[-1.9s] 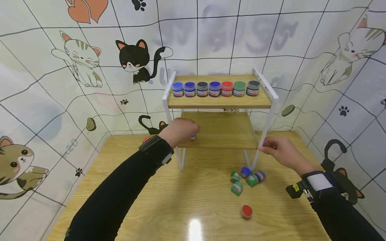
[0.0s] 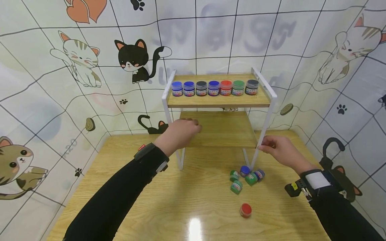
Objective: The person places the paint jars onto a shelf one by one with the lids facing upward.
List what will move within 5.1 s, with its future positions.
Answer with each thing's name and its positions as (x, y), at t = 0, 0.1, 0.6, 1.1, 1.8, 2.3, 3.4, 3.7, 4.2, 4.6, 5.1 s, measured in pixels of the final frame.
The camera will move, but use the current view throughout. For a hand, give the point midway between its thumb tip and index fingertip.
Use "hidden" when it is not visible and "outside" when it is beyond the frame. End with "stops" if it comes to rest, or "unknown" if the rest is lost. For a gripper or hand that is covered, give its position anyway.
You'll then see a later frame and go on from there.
small red paint jar: (245, 210) (245, 210) (245, 210) (245, 210) (245, 210) (245, 210) (242, 201) stops
left hand: (197, 133) (199, 138) (187, 158) (171, 152) (178, 144) stops
right hand: (262, 148) (262, 148) (261, 148) (261, 149) (253, 181) (242, 206) (241, 207) (240, 205) (241, 206) (240, 202) (241, 203)

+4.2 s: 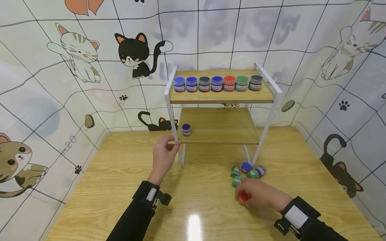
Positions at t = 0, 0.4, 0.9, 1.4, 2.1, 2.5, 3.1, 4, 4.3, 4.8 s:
small red paint jar: (244, 198) (243, 196) (243, 198) (242, 197) (238, 191) (228, 177) (220, 154) (203, 133) (199, 132) (197, 131)
right hand: (243, 203) (242, 198) (243, 200) (243, 198) (238, 192) (228, 178) (220, 155) (201, 132) (199, 131) (196, 128)

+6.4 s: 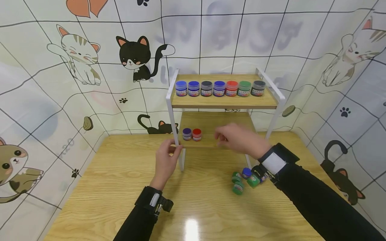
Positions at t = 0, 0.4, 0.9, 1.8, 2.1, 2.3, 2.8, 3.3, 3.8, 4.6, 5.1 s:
right hand: (218, 142) (224, 160) (235, 171) (239, 188) (239, 190) (239, 190) (239, 190) (237, 191) (237, 193) (235, 192) (232, 190)

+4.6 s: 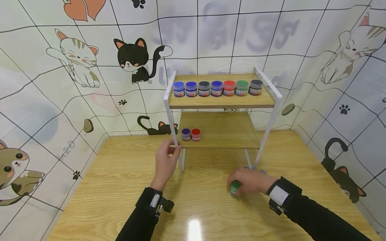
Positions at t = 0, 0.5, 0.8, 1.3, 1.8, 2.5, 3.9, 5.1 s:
small light green paint jar: (235, 189) (233, 187) (231, 182) (227, 167) (223, 158) (213, 140) (205, 135) (206, 135)
right hand: (235, 192) (232, 189) (230, 182) (226, 169) (222, 159) (212, 141) (204, 135) (219, 144)

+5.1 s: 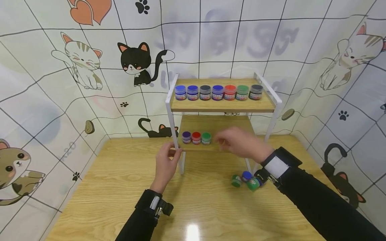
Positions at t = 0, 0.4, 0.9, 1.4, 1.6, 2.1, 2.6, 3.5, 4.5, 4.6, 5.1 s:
small dark green paint jar: (236, 181) (236, 181) (236, 181) (236, 181) (236, 181) (234, 180) (232, 184) (233, 183) (234, 182) (233, 181) (230, 176)
right hand: (219, 147) (218, 162) (226, 175) (238, 177) (239, 178) (236, 181) (236, 185) (235, 186) (234, 184) (234, 183) (231, 178)

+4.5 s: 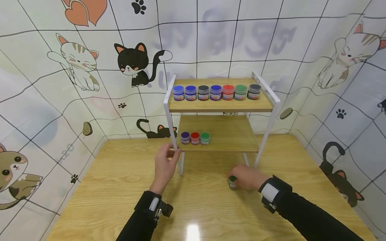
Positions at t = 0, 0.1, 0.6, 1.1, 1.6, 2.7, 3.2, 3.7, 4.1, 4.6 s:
small dark green paint jar: (233, 181) (233, 181) (229, 176) (225, 169) (220, 160) (217, 139) stops
right hand: (233, 184) (233, 183) (230, 178) (226, 172) (219, 163) (216, 139) (214, 139) (214, 138) (214, 137) (218, 137)

